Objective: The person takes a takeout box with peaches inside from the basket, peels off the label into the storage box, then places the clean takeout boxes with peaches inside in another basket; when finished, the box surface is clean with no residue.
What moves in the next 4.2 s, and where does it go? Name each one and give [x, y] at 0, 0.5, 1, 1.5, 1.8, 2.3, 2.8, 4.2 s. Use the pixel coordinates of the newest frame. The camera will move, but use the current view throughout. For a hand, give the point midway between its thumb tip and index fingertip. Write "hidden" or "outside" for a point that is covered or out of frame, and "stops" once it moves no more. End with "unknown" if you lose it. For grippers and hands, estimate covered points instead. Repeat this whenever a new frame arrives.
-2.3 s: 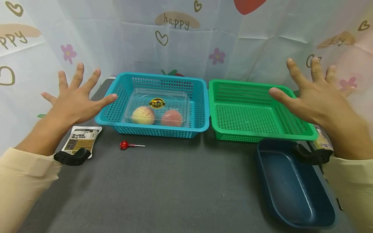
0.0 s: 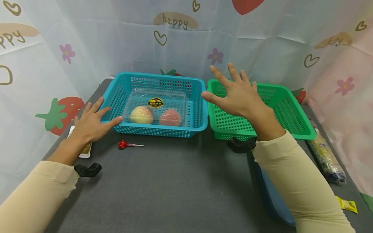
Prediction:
clear plastic takeout box of peaches: [155, 108] [155, 108] [155, 108] [155, 108] [155, 108] [155, 107] [154, 106] [168, 95]
round black and gold label: [155, 102] [155, 102] [155, 102] [155, 102] [155, 102] [155, 102] [153, 101] [171, 86]

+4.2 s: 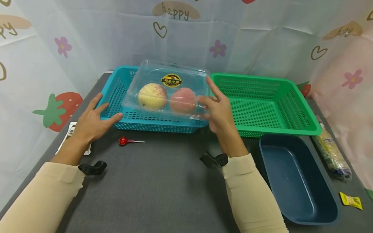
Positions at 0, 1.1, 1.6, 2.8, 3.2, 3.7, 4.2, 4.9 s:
clear plastic takeout box of peaches: [168, 91] [183, 109] [192, 121] [202, 158] [201, 160] stops
round black and gold label: [171, 81] [188, 98] [198, 111] [207, 150] [205, 152] stops
right hand: [199, 88] [221, 106] [231, 117] [238, 152] [235, 154] [232, 154] stops

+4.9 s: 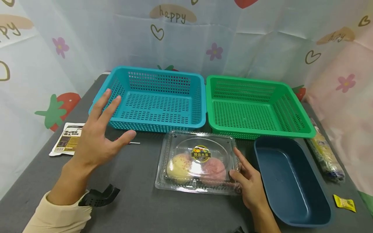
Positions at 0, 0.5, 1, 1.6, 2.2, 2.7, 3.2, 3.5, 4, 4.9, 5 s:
left hand: [128, 115] [151, 130] [167, 142] [173, 147] [176, 150] [175, 150] [175, 150] [175, 150] [175, 150] [179, 149] [179, 149]
right hand: [227, 156] [228, 157] [228, 157] [227, 156] [227, 157] [227, 156] [226, 144] [215, 136] [199, 140] stops

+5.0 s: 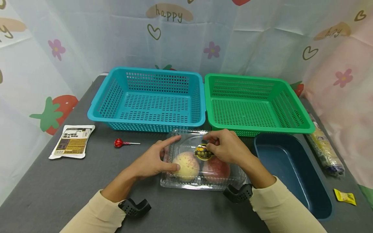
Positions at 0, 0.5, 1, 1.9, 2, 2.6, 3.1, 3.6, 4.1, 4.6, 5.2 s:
round black and gold label: [204, 152] [203, 152] [204, 151] [207, 147] [208, 146] [221, 144] [237, 146] [257, 147] [270, 150] [277, 155] [277, 160]
right hand: [201, 141] [202, 144] [203, 143] [206, 137] [208, 137] [219, 133] [233, 135] [251, 136] [263, 140] [269, 144] [268, 150]

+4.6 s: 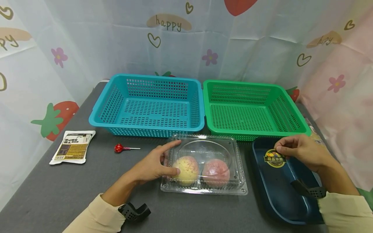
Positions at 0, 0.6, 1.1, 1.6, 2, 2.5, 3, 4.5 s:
round black and gold label: [275, 158] [275, 163] [271, 168] [269, 170] stops
right hand: [267, 147] [266, 153] [263, 157] [261, 159] [262, 159] [263, 151] [276, 132] [285, 124]

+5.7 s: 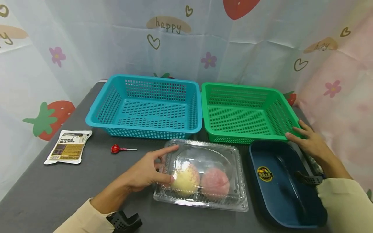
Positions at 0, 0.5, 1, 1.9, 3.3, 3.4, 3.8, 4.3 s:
clear plastic takeout box of peaches: [202, 175] [213, 171] [225, 141] [249, 105] [250, 117] stops
left hand: [175, 159] [180, 151] [191, 124] [220, 91] [228, 107] [228, 108] [227, 113] [227, 111]

